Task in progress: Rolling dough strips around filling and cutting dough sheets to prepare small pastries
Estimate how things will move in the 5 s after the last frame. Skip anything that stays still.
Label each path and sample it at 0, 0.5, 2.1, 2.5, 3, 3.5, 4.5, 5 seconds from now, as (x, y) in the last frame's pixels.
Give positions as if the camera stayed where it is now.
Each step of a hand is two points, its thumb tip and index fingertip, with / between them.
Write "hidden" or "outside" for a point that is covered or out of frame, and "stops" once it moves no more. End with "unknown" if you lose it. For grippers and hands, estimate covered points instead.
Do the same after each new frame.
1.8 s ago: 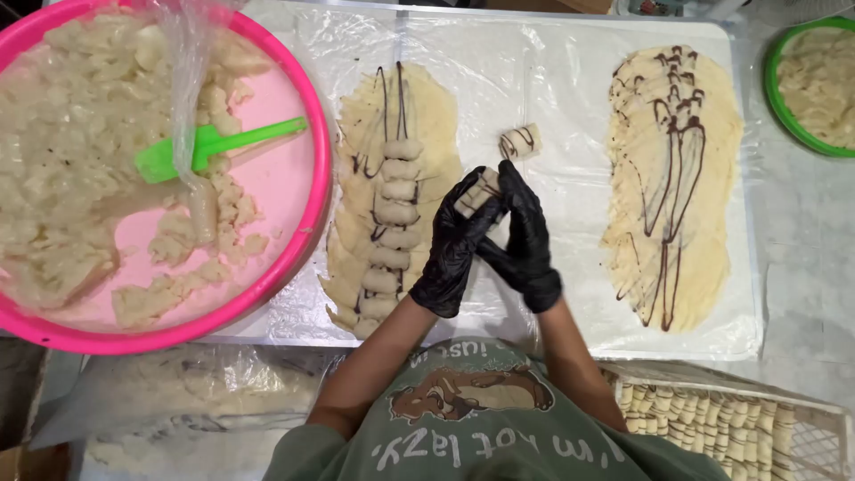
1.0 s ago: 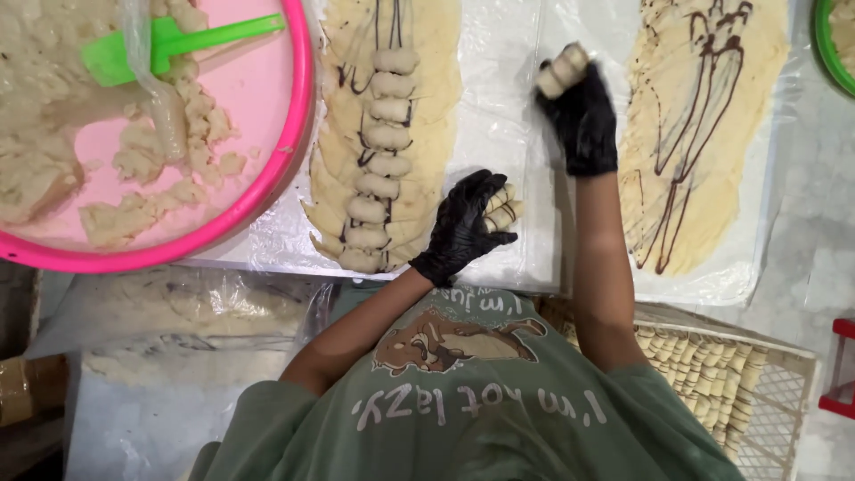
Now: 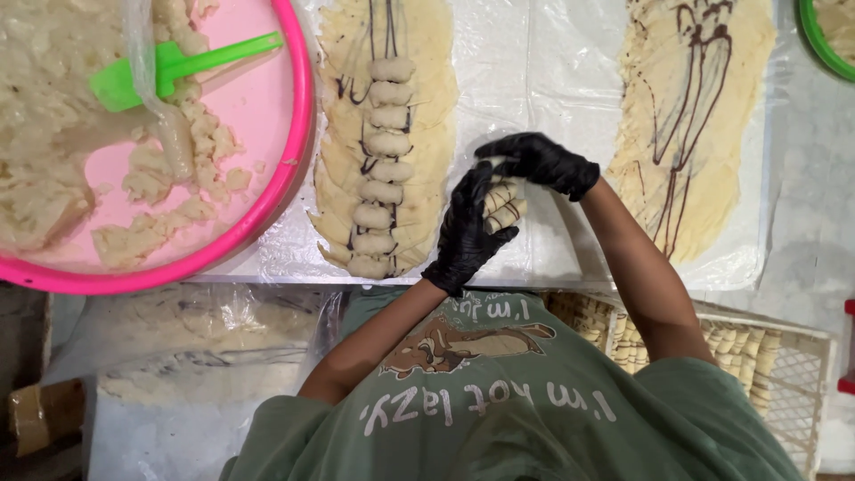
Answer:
bunch of chocolate-striped pastry rolls: (502, 207) (463, 201) (575, 240) (458, 208) (564, 257) (608, 285) (536, 248) outside
chocolate-striped pastry roll: (497, 166) (704, 265) (727, 349) hidden hidden hidden hidden hidden
left hand: (527, 237)/(505, 175) (470, 206)/(469, 176) (577, 241)/(592, 224) (462, 202)/(468, 190) (566, 261)/(583, 221) (616, 276)/(608, 267) (517, 256)/(526, 192) (620, 372)/(664, 325)
right hand: (491, 176)/(481, 156) (702, 267)/(709, 257) (726, 347)/(721, 333) (618, 333)/(634, 326) (622, 332)/(634, 326) (647, 336)/(666, 334) (549, 243)/(545, 229) outside

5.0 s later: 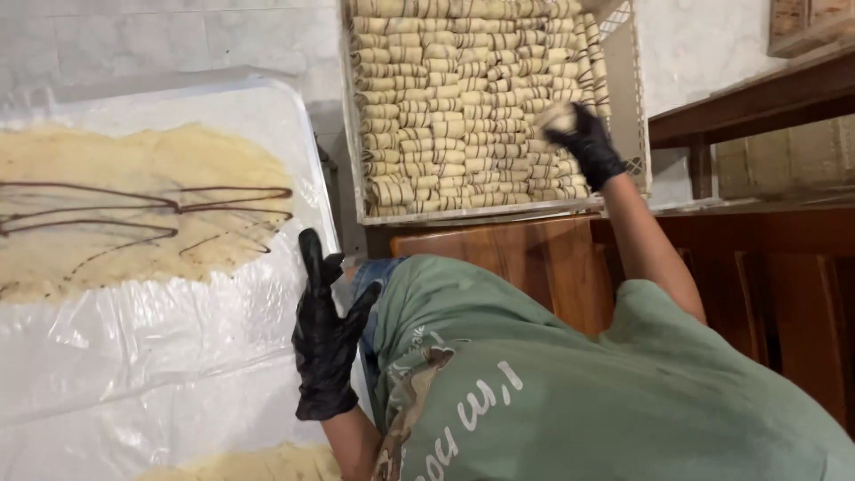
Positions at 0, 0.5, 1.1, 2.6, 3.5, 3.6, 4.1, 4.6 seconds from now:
bunch of chocolate-striped pastry rolls: (557, 120) (606, 122) hidden hidden hidden hidden hidden hidden
chocolate-striped pastry roll: hidden hidden hidden (328, 230) (303, 277) (308, 279) (342, 247) (616, 1)
left hand: (383, 278)/(320, 238) (376, 272)/(321, 240) (367, 274)/(311, 226) (356, 244)/(303, 223) (309, 295)/(287, 280) (301, 292)/(279, 280) (300, 272)/(314, 242) (272, 266)/(260, 248)
right hand: (546, 139)/(550, 129) (592, 130)/(621, 116) (573, 105)/(601, 79) (339, 231)/(300, 190) (298, 267)/(282, 246) (317, 267)/(288, 240) (356, 234)/(338, 228) outside

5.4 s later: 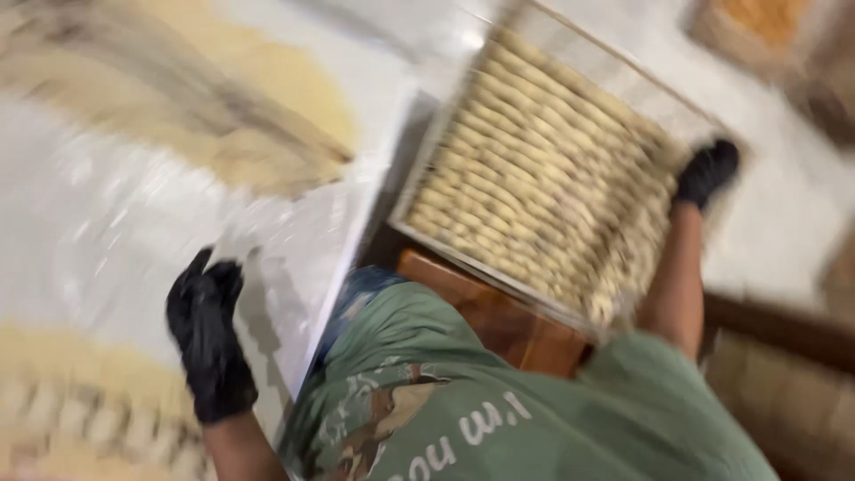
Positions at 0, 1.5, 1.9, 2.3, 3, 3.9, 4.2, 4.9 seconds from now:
chocolate-striped dough roll with filling: hidden (7, 381) outside outside outside outside outside outside
left hand: (202, 281)/(204, 257) (47, 354)/(11, 343) outside (27, 375)/outside outside outside outside outside
right hand: (707, 145)/(718, 134) (9, 371)/outside (22, 414)/outside (35, 369)/outside outside outside outside (9, 387)/outside

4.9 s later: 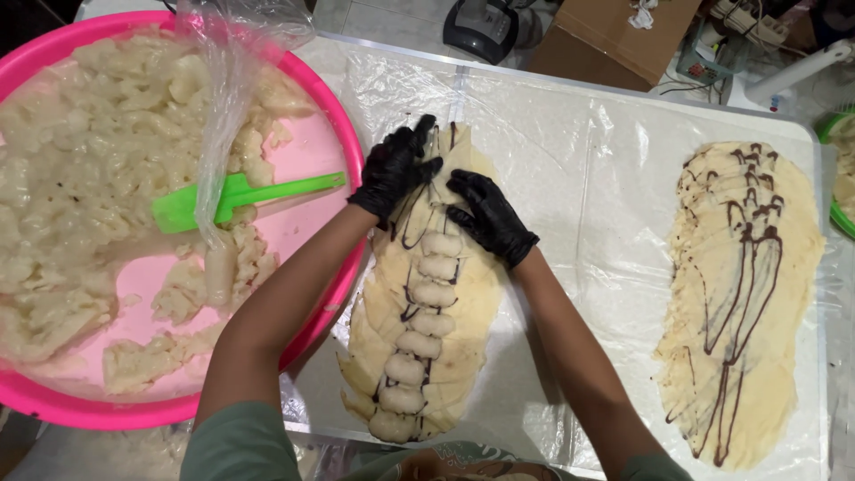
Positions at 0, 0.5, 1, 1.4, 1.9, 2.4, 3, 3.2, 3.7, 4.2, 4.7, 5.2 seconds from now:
chocolate-striped dough roll with filling: (445, 160) (444, 146) (447, 129) (437, 119) (490, 104) (503, 103) stops
chocolate-striped dough roll with filling: hidden hidden hidden hidden (435, 241) (440, 233) (443, 233) (453, 227) (442, 204) (427, 202) (448, 209) (455, 211)
left hand: (438, 162)/(431, 123) (430, 163)/(426, 134) (441, 131)/(433, 100) (431, 133)/(426, 103) (427, 249)/(444, 217) (435, 250)/(443, 212) (449, 237)/(445, 200) (460, 246)/(463, 199) (441, 219)/(438, 181) (426, 222)/(427, 191) (425, 226)/(431, 201) (421, 216)/(433, 199)
right hand: (446, 209)/(448, 176) (452, 146)/(466, 132) (457, 126)/(461, 103) (440, 124)/(439, 100) (492, 127)/(493, 100) (453, 244)/(454, 209) (464, 228)/(459, 208) (458, 238)/(463, 214) (449, 205)/(453, 182) (436, 232)/(445, 196) (492, 219)/(491, 202) (521, 224)/(512, 209)

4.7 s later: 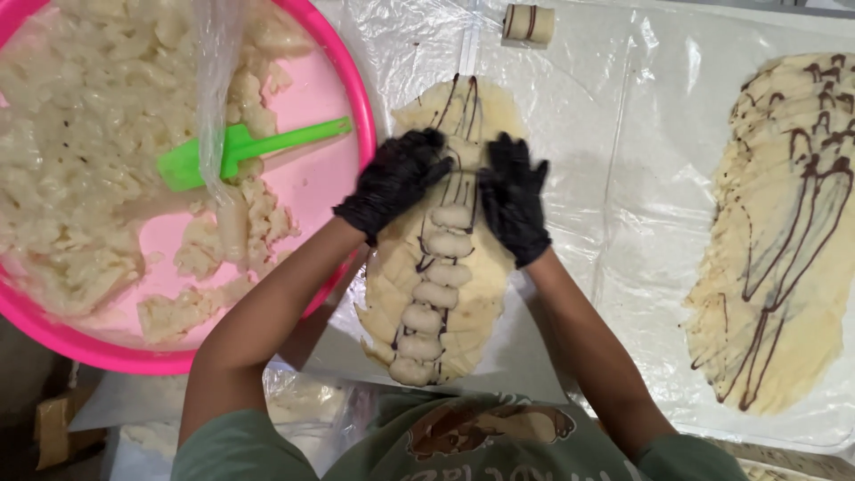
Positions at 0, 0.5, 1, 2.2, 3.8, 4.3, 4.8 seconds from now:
chocolate-striped dough roll with filling: (464, 155) (472, 157) (478, 153) (455, 138) (465, 40) stops
chocolate-striped dough roll with filling: hidden hidden hidden (451, 218) (451, 218) (451, 218) (450, 197)
left hand: (439, 175)/(445, 147) (433, 164)/(446, 144) (459, 152)/(468, 132) (450, 169)/(458, 111) (430, 163)/(450, 141) (435, 239)/(460, 188) (456, 196)/(462, 165)
right hand: (512, 164)/(511, 145) (545, 168)/(535, 152) (553, 151)/(553, 165) (462, 153)/(460, 122) (485, 17)/outside (486, 189)/(500, 140) (469, 216)/(470, 197)

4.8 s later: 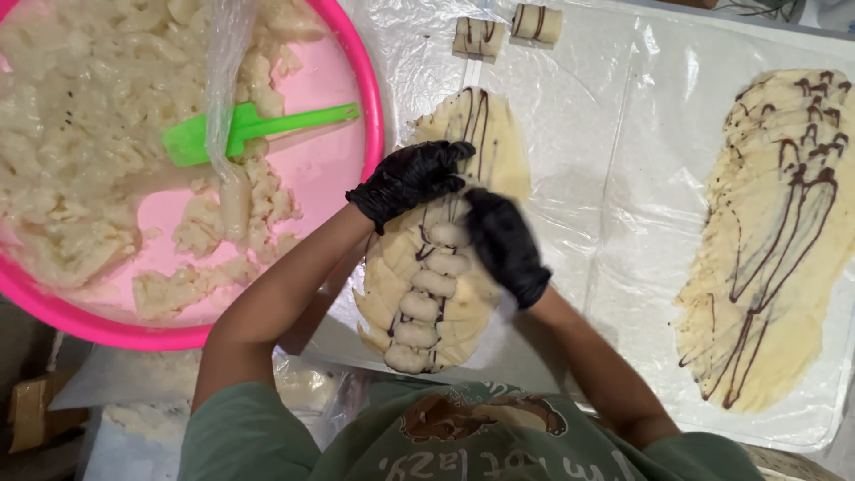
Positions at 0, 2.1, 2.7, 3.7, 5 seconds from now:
chocolate-striped dough roll with filling: (454, 184) (485, 165) (479, 143) (478, 125) (494, 68)
left hand: (460, 185)/(467, 155) (488, 171)/(494, 159) (476, 131)/(472, 94) (468, 144)/(466, 108) (434, 160)/(443, 140)
right hand: (471, 206)/(474, 186) (521, 193)/(514, 174) (465, 182)/(469, 154) (481, 159)/(490, 132) (522, 113)/(512, 81)

